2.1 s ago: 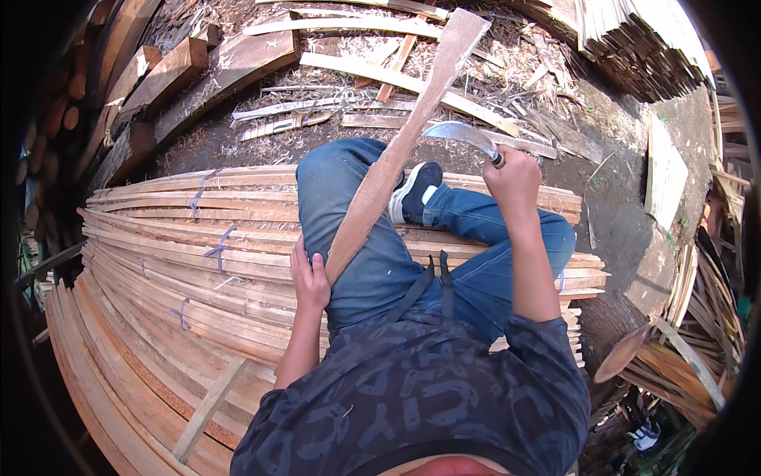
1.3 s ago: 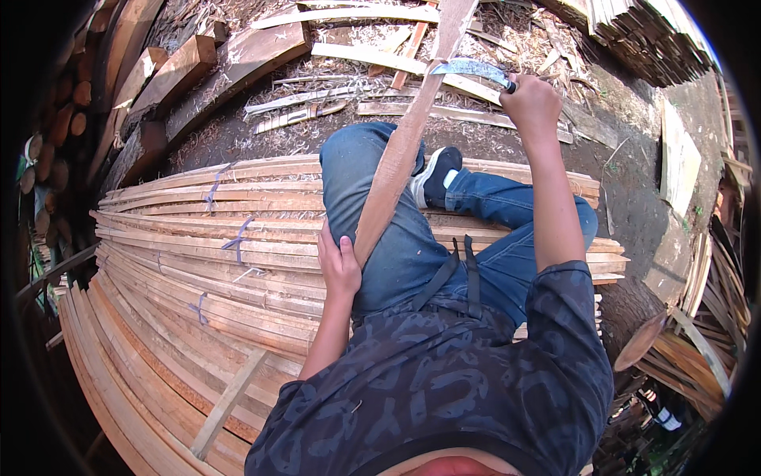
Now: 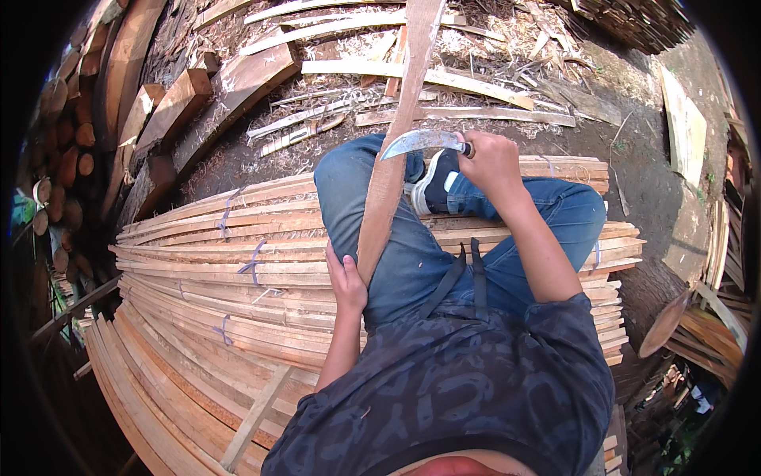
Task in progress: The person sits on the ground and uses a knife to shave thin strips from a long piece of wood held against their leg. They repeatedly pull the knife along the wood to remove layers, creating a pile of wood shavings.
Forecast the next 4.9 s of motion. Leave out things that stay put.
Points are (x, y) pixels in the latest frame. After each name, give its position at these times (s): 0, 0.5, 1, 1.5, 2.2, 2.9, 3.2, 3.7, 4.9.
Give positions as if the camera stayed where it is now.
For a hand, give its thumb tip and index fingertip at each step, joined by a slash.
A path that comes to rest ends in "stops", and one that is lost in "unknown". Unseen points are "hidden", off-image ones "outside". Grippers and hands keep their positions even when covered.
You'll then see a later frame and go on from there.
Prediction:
long carved wooden piece: (395, 155) (390, 158) (397, 145) (400, 151) (395, 156) (387, 149) (382, 150) (394, 166) (404, 176)
curved knife with black handle: (434, 139) (444, 76) (411, 158) (550, 59) (477, 155) (483, 169) (506, 171) (431, 155) (423, 114)
left hand: (346, 255)/(331, 240) (344, 251)/(329, 237) (348, 251)/(331, 237) (348, 250)/(331, 235) (371, 285)/(353, 272) (366, 275)/(354, 271) (359, 267)/(353, 276) (375, 268)/(363, 283) (392, 262)/(380, 272)
right hand: (461, 146)/(464, 140) (467, 86)/(475, 80) (444, 162)/(453, 153) (548, 82)/(555, 95) (478, 173)/(489, 184) (479, 185)/(491, 199) (501, 184)/(509, 200) (453, 181)/(471, 181) (448, 132)/(476, 131)

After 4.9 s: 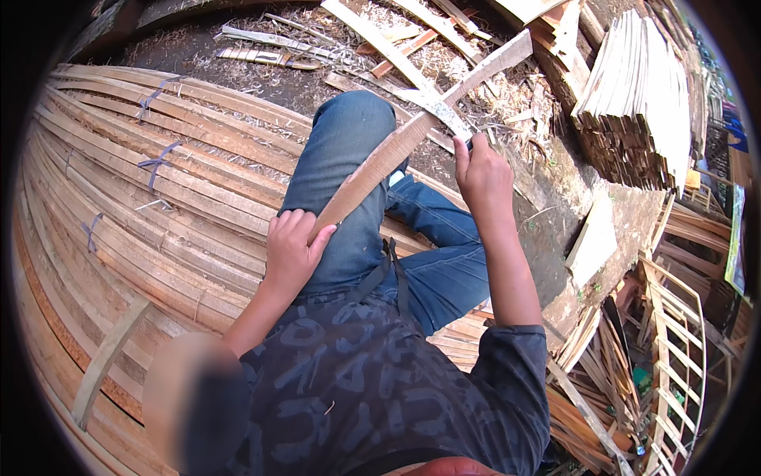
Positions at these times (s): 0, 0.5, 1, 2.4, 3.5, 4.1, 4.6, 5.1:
long carved wooden piece: (390, 152) (389, 145) (389, 151) (426, 152) (420, 133) (424, 136) (405, 153) (410, 156)
curved knife with black handle: (442, 113) (568, 116) (413, 130) (509, 87) (494, 81) (489, 103) (450, 134) (458, 129)
left hand: (333, 227)/(313, 232) (332, 226)/(314, 229) (334, 226)/(314, 230) (346, 215)/(326, 226) (341, 226)/(313, 235) (341, 229)/(311, 236) (318, 250)/(304, 256) (324, 253)/(308, 260)
right hand: (454, 142)/(474, 155) (569, 132)/(570, 151) (428, 152)/(455, 176) (510, 100)/(529, 128) (508, 99)/(539, 127) (500, 121)/(531, 149) (468, 172)/(480, 161) (475, 151)/(486, 162)

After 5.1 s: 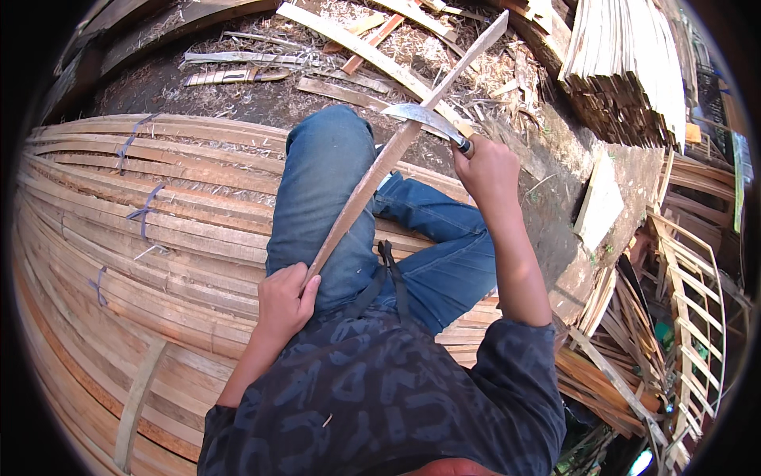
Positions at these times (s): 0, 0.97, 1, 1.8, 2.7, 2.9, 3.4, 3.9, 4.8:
long carved wooden piece: (386, 161) (388, 153) (387, 151) (370, 149) (379, 153) (380, 157) (385, 152) (387, 152) (378, 156)
curved knife with black handle: (434, 121) (450, 78) (448, 75) (428, 111) (458, 70) (443, 81) (447, 71) (456, 80) (453, 104)
left hand: (316, 277)/(301, 286) (323, 269)/(308, 280) (324, 268)/(309, 279) (313, 270)/(300, 282) (323, 267)/(310, 279) (320, 268)/(308, 279) (324, 267)/(314, 277) (325, 265)/(314, 274) (311, 276)/(298, 286)
right hand: (456, 143)/(470, 152) (475, 96)/(481, 101) (476, 95)/(482, 99) (447, 134)/(452, 136) (489, 92)/(498, 94) (484, 105)/(488, 111) (484, 94)/(489, 97) (490, 105)/(495, 111) (479, 140)/(483, 127)

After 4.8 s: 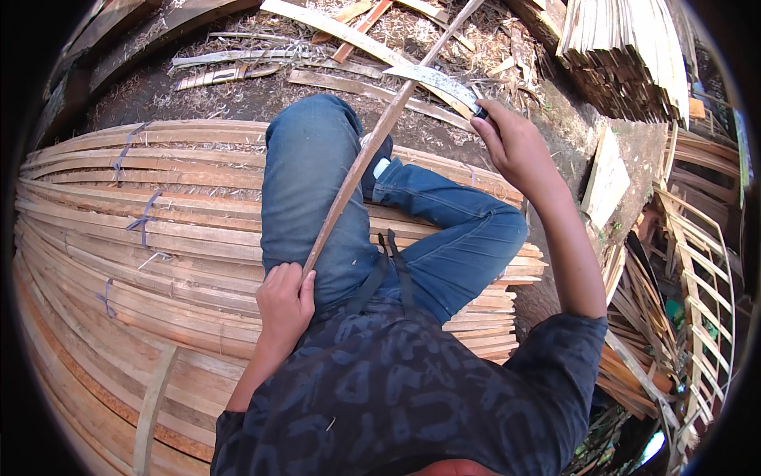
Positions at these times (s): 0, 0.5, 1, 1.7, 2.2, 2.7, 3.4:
long carved wooden piece: (372, 145) (388, 141) (375, 147) (414, 201) (450, 196) (452, 206) (449, 218)
curved knife with black handle: (446, 86) (478, 59) (564, 85) (530, 224) (551, 221) (547, 215) (559, 217)
left hand: (311, 273)/(299, 284) (315, 271)/(304, 280) (310, 271)/(298, 280) (286, 297)/(275, 302) (307, 268)/(293, 276) stops
right hand: (476, 121)/(480, 107) (492, 96)/(501, 86) (556, 131)/(557, 125) (516, 269)/(506, 269) (544, 269)/(531, 271) (544, 265)/(533, 269) (555, 259)/(542, 260)

